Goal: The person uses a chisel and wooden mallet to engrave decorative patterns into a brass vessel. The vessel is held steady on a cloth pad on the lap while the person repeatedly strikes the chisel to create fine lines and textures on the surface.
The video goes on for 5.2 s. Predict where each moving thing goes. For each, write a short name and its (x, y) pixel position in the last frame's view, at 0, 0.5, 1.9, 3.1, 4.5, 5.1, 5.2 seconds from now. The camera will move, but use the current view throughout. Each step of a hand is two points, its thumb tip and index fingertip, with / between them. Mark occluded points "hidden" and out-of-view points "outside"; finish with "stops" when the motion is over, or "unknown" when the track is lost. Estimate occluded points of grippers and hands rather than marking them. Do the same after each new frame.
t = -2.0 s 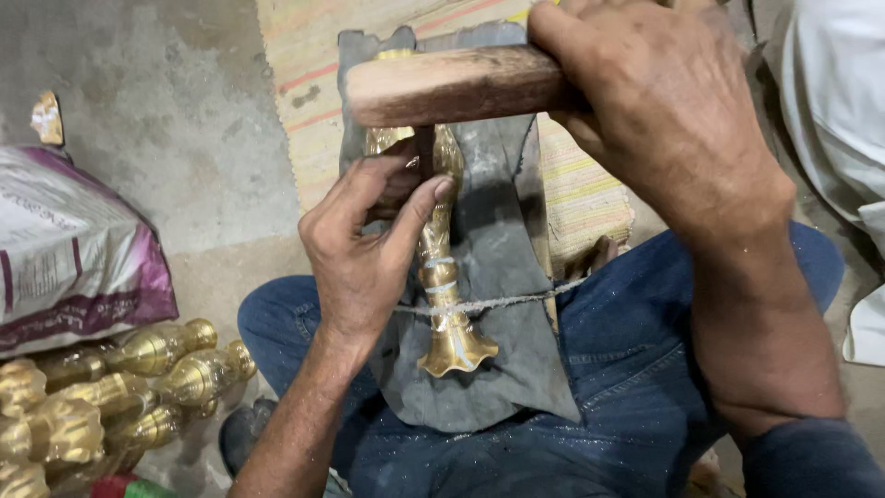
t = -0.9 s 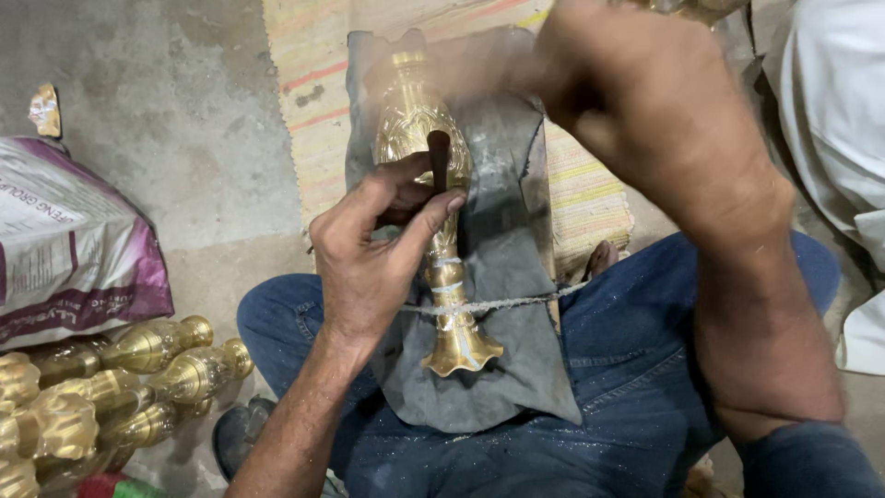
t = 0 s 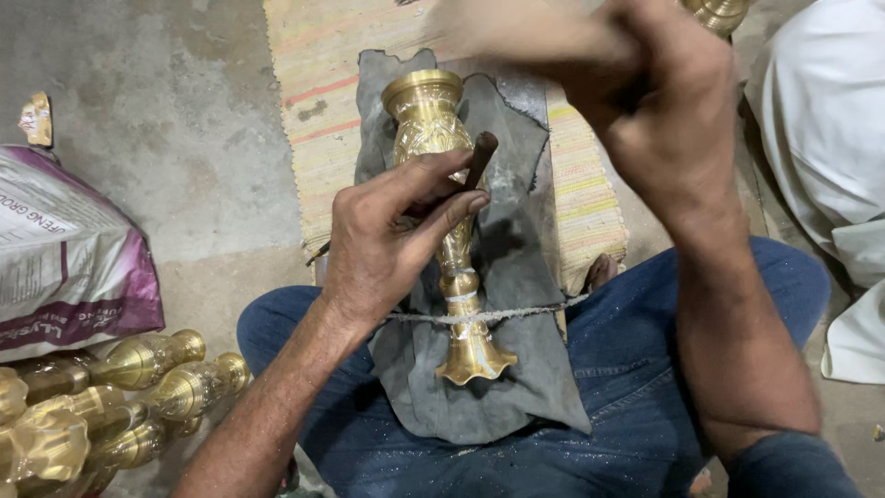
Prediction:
wooden mallet stick: (539, 33) (532, 54) (497, 115) (523, 99) (518, 122) (468, 93) (471, 90)
small metal chisel: (474, 169) (474, 172) (474, 181) (485, 174) (464, 185) (386, 190) (387, 191)
left hand: (478, 207)/(469, 161) (475, 208)/(466, 156) (472, 211)/(467, 160) (481, 209)/(474, 170) (451, 210)/(438, 191) (398, 203)/(390, 185) (399, 204)/(394, 188)
right hand: (566, 74)/(596, 57) (550, 99)/(571, 55) (554, 115)/(573, 81) (563, 99)/(569, 70) (551, 117)/(567, 71) (451, 183)/(461, 64) (460, 181)/(466, 69)

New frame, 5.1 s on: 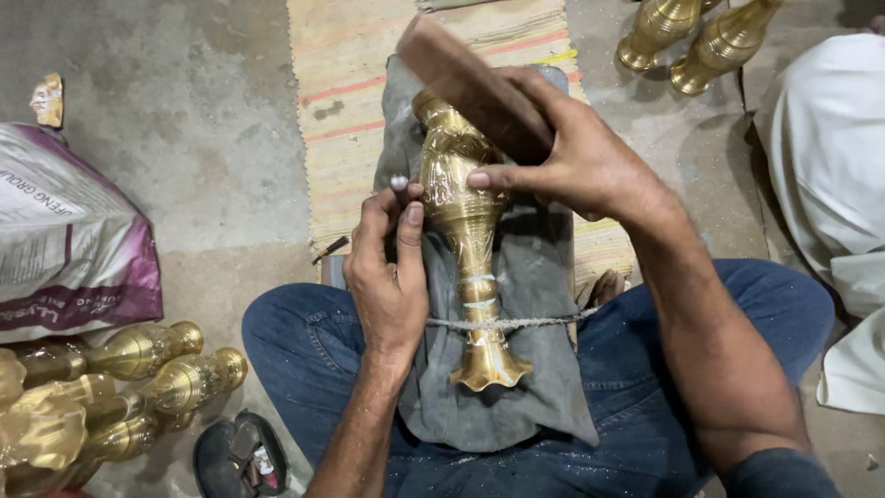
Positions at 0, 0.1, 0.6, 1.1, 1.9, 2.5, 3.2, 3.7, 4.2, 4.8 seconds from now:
wooden mallet stick: (491, 104) (493, 100) (489, 113) (542, 82) (581, 158) (580, 172) (580, 166) (622, 146) (604, 155) (630, 144)
small metal chisel: (402, 194) (404, 194) (413, 197) (448, 201) (517, 203) stops
left hand: (414, 207)/(406, 189) (415, 208)/(411, 192) (418, 212)/(407, 186) (464, 231)/(451, 195) (506, 240)/(507, 202) (514, 239)/(514, 202) (511, 238)/(514, 201) (510, 240)/(506, 206) (507, 238)/(508, 200) (508, 235)/(510, 194)
right hand: (468, 191)/(485, 75) (477, 189)/(489, 80) (479, 195)/(490, 83) (535, 165)/(575, 110) (587, 188)/(605, 156) (588, 189)/(607, 176) (591, 192)/(612, 175) (592, 197)/(613, 185) (589, 197)/(605, 189) (592, 187)/(619, 180)

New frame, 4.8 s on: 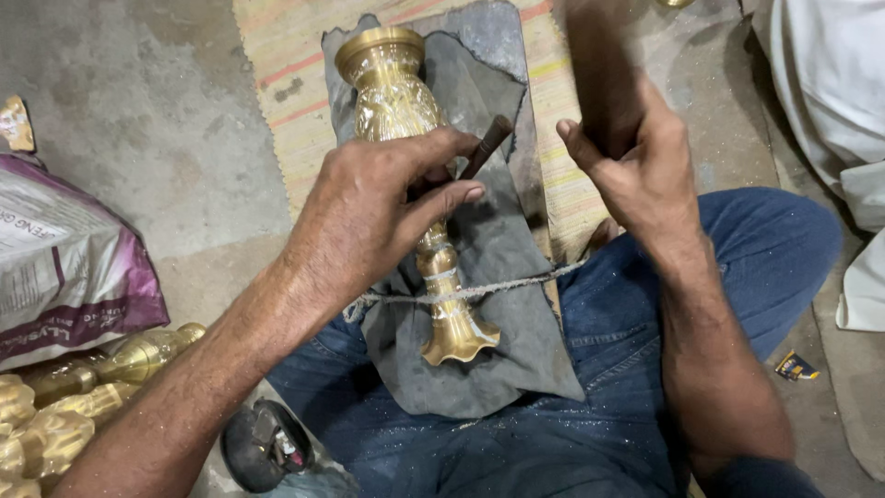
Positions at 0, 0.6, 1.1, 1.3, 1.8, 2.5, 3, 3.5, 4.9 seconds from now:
wooden mallet stick: (604, 76) (576, 93) (589, 78) (609, 76) (565, 110) (550, 100) (554, 53) (540, 17) hidden
small metal chisel: (477, 158) (476, 156) (473, 157) (470, 155) (466, 158) (450, 156) (441, 149) (421, 155) (410, 161)
left hand: (474, 198)/(471, 153) (474, 198)/(469, 156) (468, 201)/(456, 161) (470, 197)/(463, 152) (467, 196)/(457, 154) (455, 189)/(438, 150) (448, 187)/(433, 148) (440, 183)/(411, 168) (429, 185)/(405, 162)
right hand: (568, 131)/(596, 118) (571, 136)/(588, 106) (566, 143)/(587, 122) (567, 142)/(593, 107) (601, 133)/(631, 101) (598, 122)/(614, 79) (591, 106)/(615, 56) (573, 71)/(579, 17) unknown

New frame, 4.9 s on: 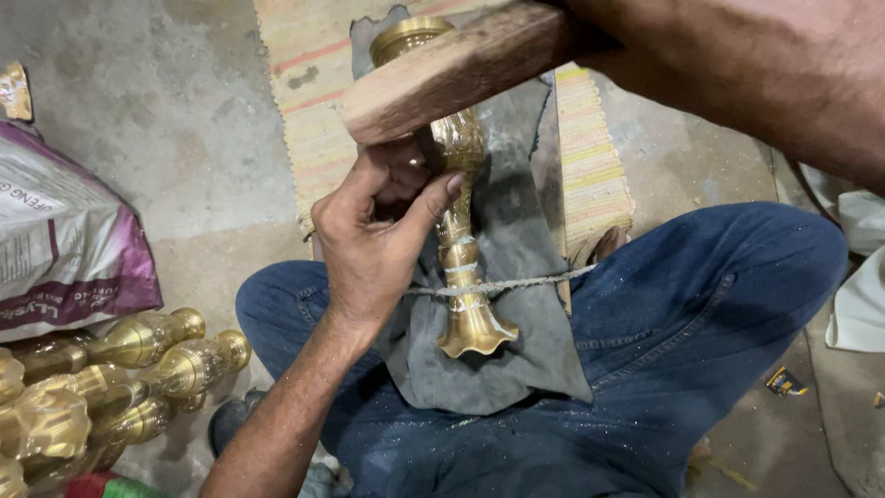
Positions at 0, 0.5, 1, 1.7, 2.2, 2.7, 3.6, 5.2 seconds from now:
wooden mallet stick: hidden (463, 60) (461, 65) (456, 51) (429, 22) (462, 72) (450, 62) (400, 36)
small metal chisel: (430, 155) (421, 155) (422, 161) (417, 161) (414, 158) (420, 168) (414, 167) (407, 171)
left hand: (448, 180)/(425, 156) (442, 180)/(417, 153) (445, 184)/(417, 160) (439, 184)/(414, 168) (436, 185)/(413, 157) (440, 187)/(413, 170) (440, 183)/(417, 180) (432, 193)/(411, 176)

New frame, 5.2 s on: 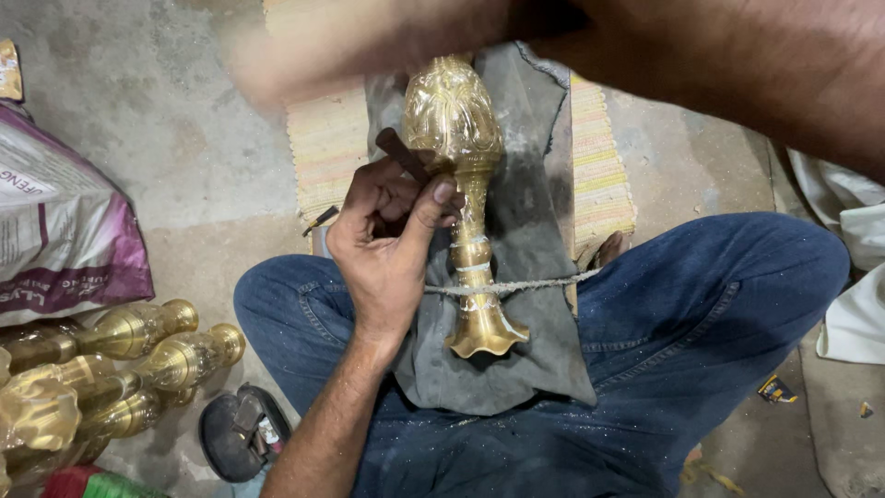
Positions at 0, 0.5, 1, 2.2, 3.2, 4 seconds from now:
wooden mallet stick: (415, 30) (444, 53) hidden (404, 51) (539, 92) (588, 71)
small metal chisel: (416, 167) (411, 175) (277, 219) (412, 184) (485, 160) (493, 169)
left hand: (441, 191)/(420, 173) (437, 194)/(420, 174) (293, 216)/(284, 210) (431, 209)/(409, 173) (482, 207)/(474, 160) (486, 214)/(485, 162)
right hand: (549, 36)/(545, 10) (514, 38)/(513, 11) unknown

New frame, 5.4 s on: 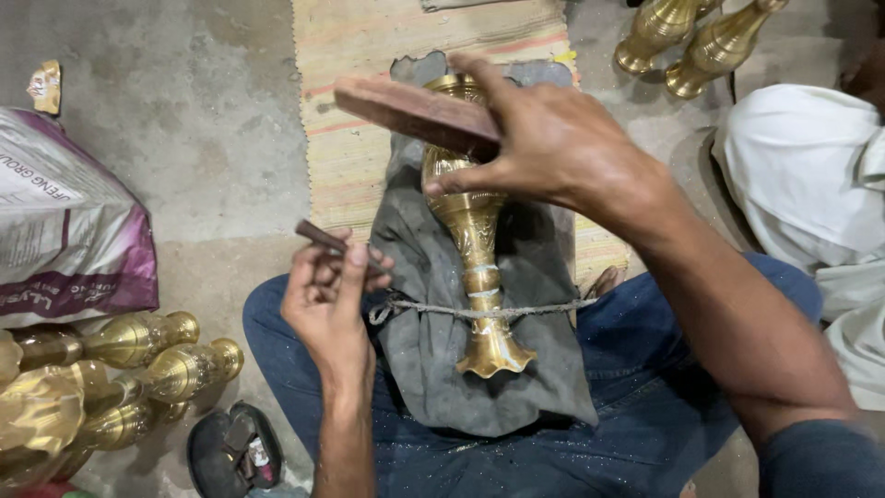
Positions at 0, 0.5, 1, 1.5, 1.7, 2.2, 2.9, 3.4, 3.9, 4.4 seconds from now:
wooden mallet stick: (436, 122) (487, 119) (477, 114) (488, 114) (477, 156) (515, 161) (501, 173) (469, 138) (511, 162) (479, 169)
small metal chisel: (342, 246) (366, 243) (429, 228) (422, 225) (422, 229) (424, 238) (427, 228) (429, 221) (429, 231) hidden
left hand: (356, 248)/(345, 233) (381, 251)/(370, 232) (452, 237)/(428, 209) (453, 233)/(423, 213) (454, 234)/(426, 232) (455, 233)/(420, 210) (457, 234)/(430, 219) (457, 234)/(432, 208) (457, 233)/(435, 204) (452, 236)/(426, 220)
right hand: (450, 194)/(476, 58) (489, 198)/(484, 94) (474, 211)/(471, 85) (547, 153)/(549, 88) (572, 118)/(568, 79) (587, 134)/(587, 87) (597, 124)/(605, 105) (594, 140)/(595, 96) (607, 138)/(602, 94) (583, 146)/(577, 91)

